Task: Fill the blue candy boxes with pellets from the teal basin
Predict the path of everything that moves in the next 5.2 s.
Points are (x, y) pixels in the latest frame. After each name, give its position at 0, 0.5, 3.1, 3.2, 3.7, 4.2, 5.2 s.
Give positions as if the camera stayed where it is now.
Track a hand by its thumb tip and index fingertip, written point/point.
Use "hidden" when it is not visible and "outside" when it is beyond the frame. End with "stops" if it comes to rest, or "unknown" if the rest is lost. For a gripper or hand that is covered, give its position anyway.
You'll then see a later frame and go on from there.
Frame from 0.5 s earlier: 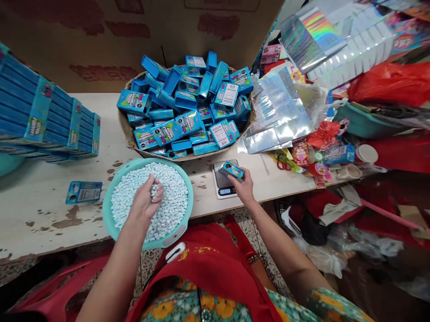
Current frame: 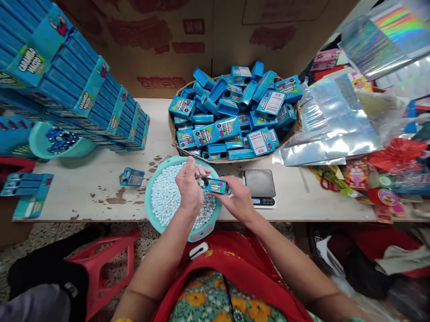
blue candy box: (215, 185) (207, 185) (110, 188) stops
blue candy box: hidden hidden (262, 139) (256, 155) (230, 193) (196, 196) (189, 193)
left hand: (191, 155)/(197, 175) (178, 156)/(187, 174) unknown
right hand: (213, 193)/(215, 181) (206, 190)/(210, 179) (259, 146)/(274, 133) (257, 161)/(268, 149) (231, 191)/(235, 181) (192, 203)/(195, 191) (183, 199)/(185, 186)

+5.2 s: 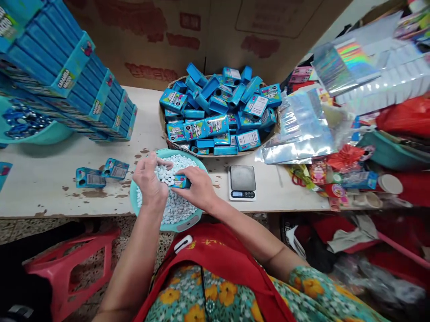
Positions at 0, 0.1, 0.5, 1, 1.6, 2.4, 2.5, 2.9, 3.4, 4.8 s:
blue candy box: (179, 182) (178, 178) (180, 178) (180, 180) (194, 177) (176, 179) (176, 184) (177, 177) (177, 177) (252, 172)
left hand: (154, 152)/(157, 162) (155, 151)/(158, 162) (153, 153)/(158, 160) (152, 156)/(158, 161) (181, 170)/(177, 169) (141, 157)/(144, 164) (141, 155)/(145, 164) (144, 153)/(149, 161) (147, 150)/(152, 161) (192, 134)/(187, 121)
right hand: (172, 187)/(175, 174) (173, 186)/(176, 173) (173, 187)/(176, 174) (175, 187)/(176, 175) (187, 184)/(192, 172) (167, 188)/(170, 177) (167, 188)/(170, 177) (167, 184)/(170, 173) (168, 182)/(170, 172) (251, 173)/(257, 168)

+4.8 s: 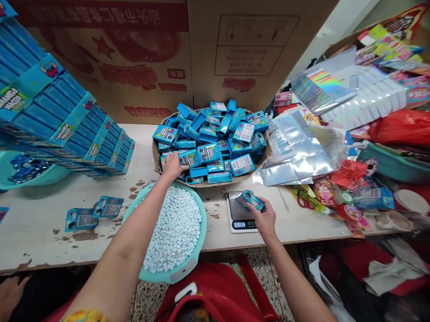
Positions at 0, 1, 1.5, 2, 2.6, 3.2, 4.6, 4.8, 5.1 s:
blue candy box: (187, 158) (184, 208) (228, 210) (202, 232) (189, 221) (173, 219) (176, 217) (181, 210) (179, 209)
left hand: (186, 165)/(181, 153) (188, 215)/(183, 193) (178, 202)/(170, 198) (158, 202)/(159, 204) (149, 203)/(150, 208) (141, 196)/(144, 202) (138, 194)/(147, 197) (173, 204)/(173, 198) (169, 209)/(171, 208)
right hand: (249, 203)/(256, 196) (188, 220)/(187, 197) (228, 214)/(232, 201) (216, 217)/(190, 211) (186, 223)/(189, 211) (170, 226)/(169, 213) (174, 222)/(177, 207) (178, 219)/(182, 205) (177, 217)/(182, 205)

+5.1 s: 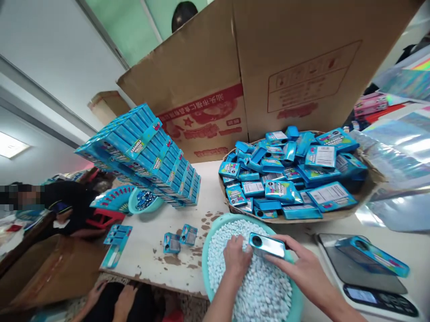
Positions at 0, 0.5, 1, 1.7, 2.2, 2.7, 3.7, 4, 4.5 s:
blue candy box: (267, 245) (261, 256) (254, 256) (256, 247) (255, 247) (274, 258) (379, 254) (356, 247) (266, 247)
left hand: (248, 245)/(249, 244) (231, 231)/(230, 235) (227, 227)/(225, 231) (229, 220)/(228, 226) (232, 218)/(233, 227) (242, 219)/(241, 228) unknown
right hand: (268, 255)/(268, 240) (263, 266)/(262, 250) (253, 263)/(250, 249) (256, 258)/(253, 245) (255, 258)/(254, 244) (279, 271)/(280, 252) (374, 263)/(418, 259) (347, 254)/(356, 241) (267, 257)/(266, 242)

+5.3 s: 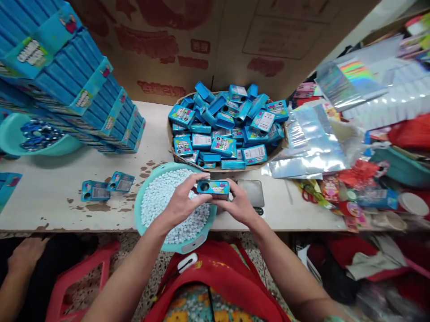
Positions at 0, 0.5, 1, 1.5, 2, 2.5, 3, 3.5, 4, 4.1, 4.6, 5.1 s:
blue candy box: (227, 201) (227, 201) (227, 201) (227, 201) (227, 201) (227, 201) (247, 194) (251, 191) (256, 188) (256, 188) (256, 188) (259, 189)
blue candy box: (213, 188) (259, 192) (258, 191) (258, 191) (262, 191) (168, 170) (159, 172) (149, 174) (149, 174) (149, 174) (149, 174) hidden
blue candy box: (224, 146) (224, 146) (224, 146) (224, 146) (224, 146) (224, 146) (224, 146) (224, 146) (231, 137) (265, 142) (281, 222) (236, 213)
left hand: (205, 191)/(203, 172) (192, 187)/(187, 180) (187, 190)/(184, 187) (183, 180)/(184, 182) (191, 189)/(190, 183) (174, 176)/(163, 164) (142, 164)/(134, 162) (196, 191)/(189, 180) (193, 195)/(187, 186) (192, 194)/(186, 185) (214, 187)/(209, 180) (186, 179)/(186, 184)
right hand: (216, 199)/(220, 181) (258, 195)/(266, 188) (287, 205)/(287, 202) (289, 202)/(283, 200) (259, 193)/(264, 189) (225, 195)/(231, 178) (244, 195)/(249, 189) (244, 162)/(249, 150) (233, 145)/(234, 134) (264, 149)/(266, 141) (275, 224)/(279, 218) (251, 209)/(266, 198)

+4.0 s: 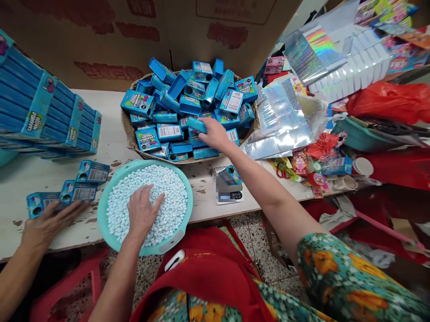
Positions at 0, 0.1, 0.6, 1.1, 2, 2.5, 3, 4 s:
blue candy box: (230, 176) (230, 176) (230, 176) (234, 176) (164, 199) (173, 192) (233, 177) (235, 176)
blue candy box: (198, 125) (230, 126) (254, 205) (212, 204) stops
left hand: (162, 195)/(155, 186) (160, 194)/(153, 185) (185, 182)/(180, 175) (149, 179)/(151, 184) (107, 183)/(128, 196) (111, 176)/(129, 189) (146, 187)/(146, 188) (233, 182)/(245, 167)
right hand: (200, 134)/(199, 121) (228, 135)/(230, 125) (248, 209)/(252, 201) (225, 198)/(239, 184) (157, 210)/(156, 197) (169, 204)/(172, 189) (235, 182)/(243, 173) (259, 218)/(259, 215)

